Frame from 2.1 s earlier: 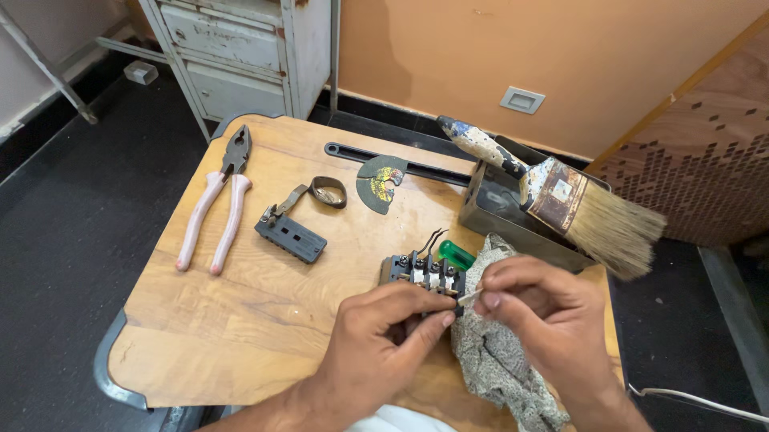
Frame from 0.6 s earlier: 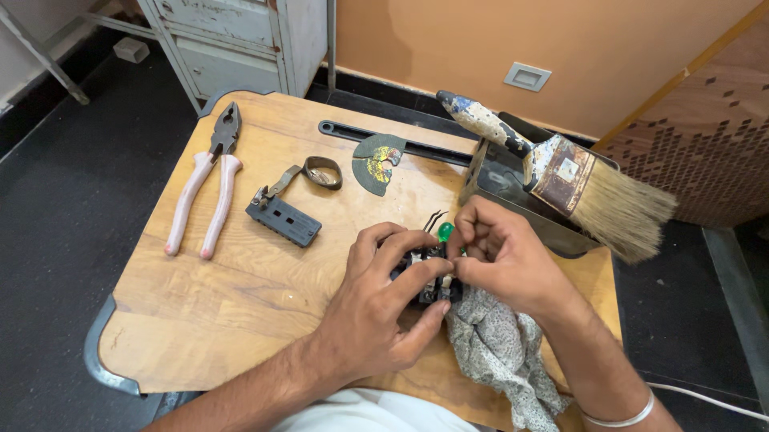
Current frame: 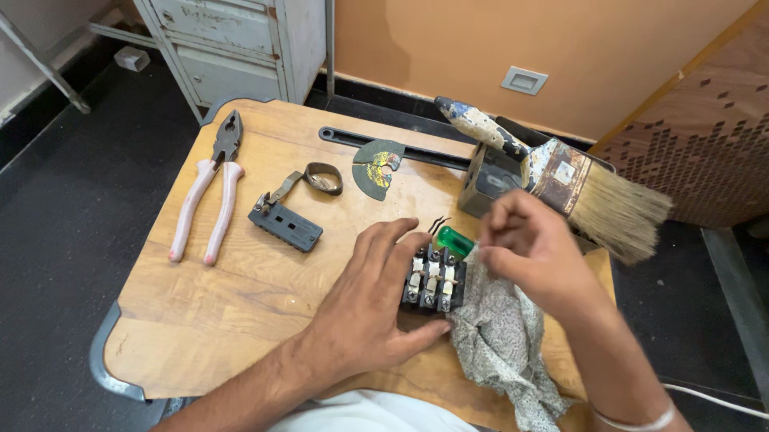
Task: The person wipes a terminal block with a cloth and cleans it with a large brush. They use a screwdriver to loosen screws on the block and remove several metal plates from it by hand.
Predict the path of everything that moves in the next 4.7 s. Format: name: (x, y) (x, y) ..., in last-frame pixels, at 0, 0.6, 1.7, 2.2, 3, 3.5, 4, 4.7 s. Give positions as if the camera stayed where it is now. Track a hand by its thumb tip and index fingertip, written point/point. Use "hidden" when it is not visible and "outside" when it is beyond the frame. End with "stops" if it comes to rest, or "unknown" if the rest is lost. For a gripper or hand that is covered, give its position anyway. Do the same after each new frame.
black terminal block: (428, 281) (426, 281) (427, 287) (415, 276) (403, 280) stops
grey speckled cloth: (502, 338) (604, 341) (535, 393) (485, 354) stops
dark metal ring band: (322, 179) (322, 179) (322, 179) (322, 179) (322, 179) (325, 169) (296, 153) (294, 151)
small dark abrasive disc fragment: hidden (484, 338) (465, 345) (479, 296) (437, 250) stops
thin metal contact plate: (472, 252) hidden hidden hidden (505, 280) hidden hidden hidden
left hand: (442, 330)/(424, 235) (428, 320)/(416, 230) (423, 323)/(419, 235) (418, 312)/(406, 226) (301, 177)/(306, 157) (323, 187)/(318, 156) (303, 166)/(308, 127) (304, 180)/(311, 179)
right hand: (482, 258)/(495, 232) (626, 322)/(609, 302) (484, 359)/(473, 329) (480, 314)/(497, 316) (501, 291)/(501, 271) (482, 302)/(484, 287) (475, 308)/(478, 297) (473, 320)/(476, 306)

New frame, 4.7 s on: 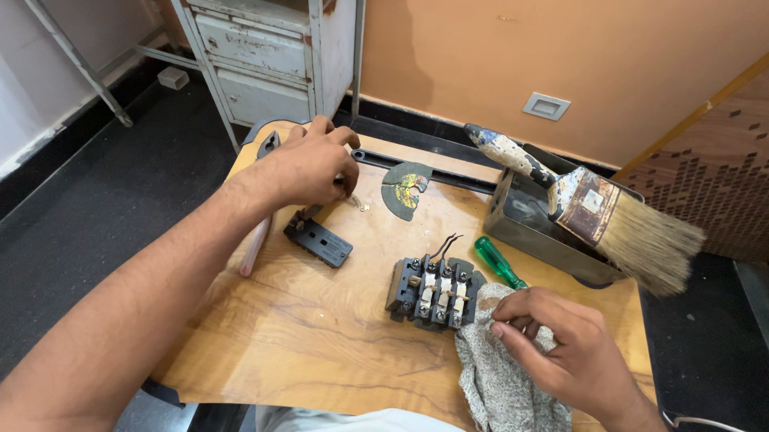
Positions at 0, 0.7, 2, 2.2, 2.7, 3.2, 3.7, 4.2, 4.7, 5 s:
black slotted cover with metal lever: (318, 241) (318, 241) (309, 212) (279, 169) (309, 237) stops
left hand: (337, 196)/(343, 195) (447, 319)/(461, 299) (332, 244)/(274, 185) (311, 211)/(246, 135) (325, 272)/(282, 199) (416, 325)/(402, 249) (438, 337)/(435, 274) (440, 327)/(436, 297) (423, 303)/(428, 265) (412, 315)/(438, 276)
right hand: (498, 334)/(502, 321) (511, 334)/(502, 309) (507, 337)/(507, 323) (508, 335)/(506, 320) (516, 324)/(516, 304) (515, 298)/(502, 287) (471, 289)/(461, 282) (462, 283)/(456, 277) (465, 289)/(463, 290) (466, 287)/(461, 287)

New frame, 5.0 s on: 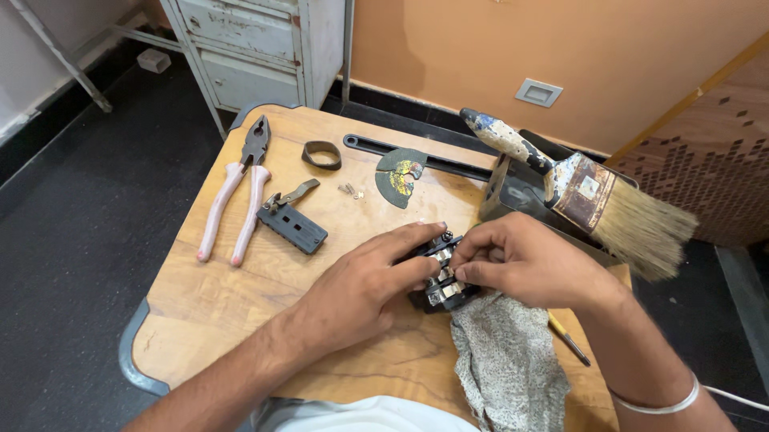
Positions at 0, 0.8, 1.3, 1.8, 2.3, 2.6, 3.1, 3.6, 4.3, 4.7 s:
tiny metal clip: (358, 194) (358, 194) (358, 194) (358, 194) (358, 194) hidden hidden hidden (482, 268) (470, 253)
left hand: (406, 306)/(433, 266) (407, 306)/(440, 274) (419, 292)/(431, 268) (415, 289)/(419, 256) (342, 198)/(344, 179) (347, 200)/(356, 191) (363, 192)/(361, 191) (383, 221)/(379, 211) (474, 291)/(478, 267) (476, 270)/(457, 259)
right hand: (461, 276)/(456, 277) (458, 270)/(454, 268) (473, 267)/(462, 257) (483, 279)/(468, 265) (504, 268)/(491, 252) (502, 266)/(494, 251) (498, 272)/(489, 256) (498, 270)/(491, 254) (490, 272)/(470, 264) (491, 265)/(477, 252)

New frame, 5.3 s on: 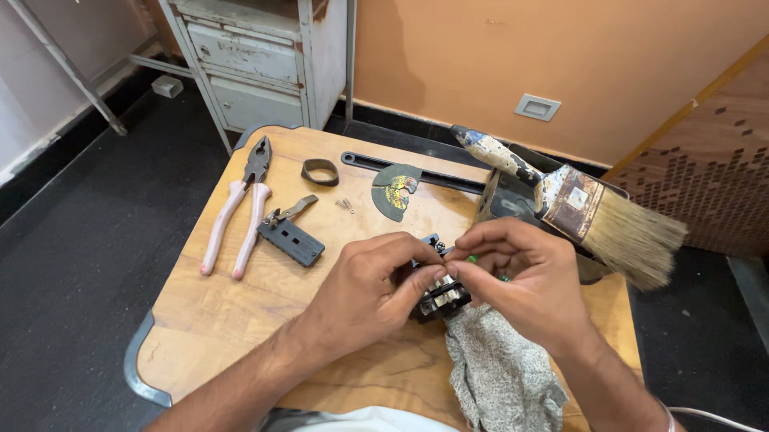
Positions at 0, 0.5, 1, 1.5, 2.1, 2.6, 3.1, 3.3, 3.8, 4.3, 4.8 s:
black terminal block: (437, 284) (433, 277) (431, 277) (429, 278) (424, 277) (421, 278) (427, 282) stops
tiny metal clip: (445, 260) (436, 259) (428, 261) (426, 262) (427, 263) (424, 265) hidden hidden hidden hidden hidden
small metal spring: (346, 203) (346, 203) (346, 203) (346, 203) (346, 203) (346, 203) (346, 203) (346, 203) (346, 203) (354, 211) (444, 283)
left hand: (438, 275)/(433, 266) (421, 286)/(412, 261) (424, 296)/(417, 266) (422, 296)/(419, 263) (422, 298)/(420, 268) (423, 299)/(416, 272) (364, 234)/(353, 219) (323, 213)/(324, 202) (331, 207)/(333, 199) (349, 222)/(348, 212) (431, 293)/(435, 275)
right hand: (458, 268)/(463, 243) (448, 258)/(479, 235) (441, 257)/(478, 242) (443, 260)/(482, 245) (439, 262)/(479, 251) (450, 263)/(482, 270) (490, 251)/(525, 262) (517, 241)/(554, 249) (497, 258)/(530, 266) (496, 263)/(514, 266) (454, 297)/(454, 281)

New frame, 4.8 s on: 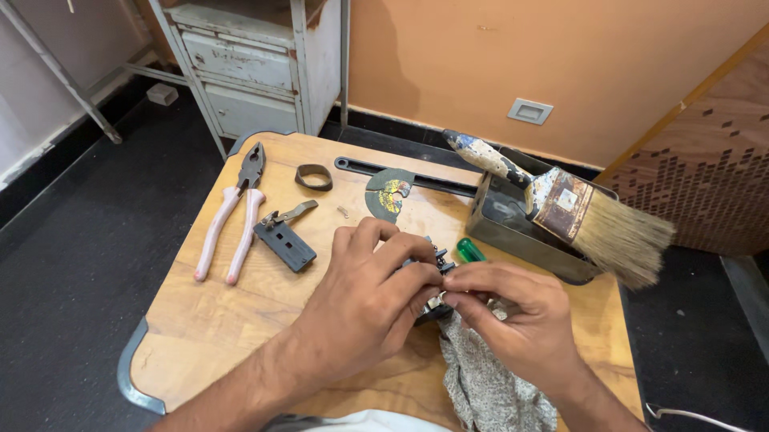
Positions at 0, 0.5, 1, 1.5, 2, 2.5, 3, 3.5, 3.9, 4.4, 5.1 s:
large paint brush: (560, 205) (560, 205) (562, 203) (664, 195) (623, 239) (583, 258) (562, 235) (578, 229) (573, 249) (583, 238) (582, 223)
small metal spring: (441, 287) (449, 285) (439, 255) (429, 246) (429, 243) (424, 240) (420, 237) (410, 232) (420, 244) stops
left hand: (429, 297)/(432, 279) (442, 299)/(447, 278) (425, 271)/(431, 253) (418, 260)/(425, 242) (416, 250)/(418, 235) (412, 245)/(415, 224) (410, 252)/(415, 233) (404, 245)/(408, 225) (408, 260)/(411, 242) stops
right hand: (452, 301)/(451, 285) (466, 295)/(464, 283) (535, 244)/(571, 141) (656, 228)/(702, 116) (601, 302)/(665, 166) (585, 313)/(611, 183) (614, 251)/(539, 185) (644, 240)/(542, 183) (546, 279)/(609, 197) (541, 271)/(623, 195) (647, 228)/(560, 187)

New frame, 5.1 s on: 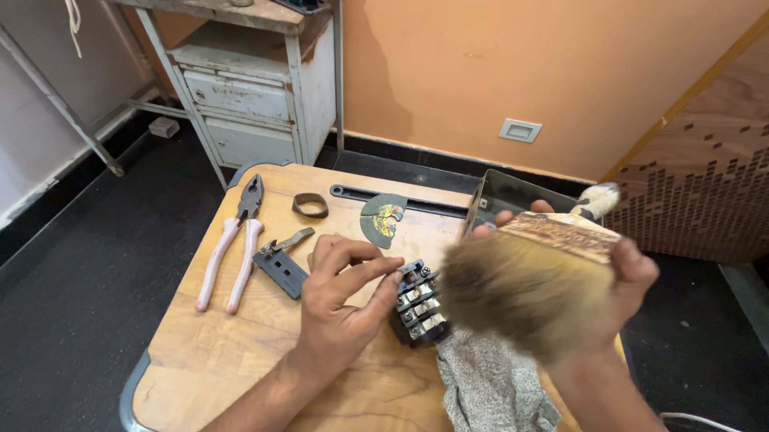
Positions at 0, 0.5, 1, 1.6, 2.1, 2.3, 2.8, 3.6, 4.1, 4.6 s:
black terminal block: (419, 305) (419, 305) (419, 305) (419, 305) (419, 305) (419, 305) (408, 303) (408, 304) (402, 305) (395, 305)
large paint brush: (559, 240) (646, 226) (553, 231) (548, 226) stops
small metal spring: (402, 269) (402, 274) (410, 280) (418, 291) (420, 296) (423, 296) (421, 290) (419, 290) stops
left hand: (397, 282)/(399, 263) (395, 286)/(397, 266) (402, 291)/(404, 274) (412, 304)/(411, 285) (416, 310)/(412, 295) (413, 309)/(416, 295) (396, 315)/(402, 299) stops
right hand: (618, 243)/(538, 204) (634, 231)/(701, 189) (512, 247)/(549, 188) (460, 284)/(459, 266) (428, 304)/(430, 290) (433, 302)/(433, 289) (437, 294)/(437, 279) (430, 293)/(430, 283) (428, 293)/(425, 284) (427, 295)/(423, 284)

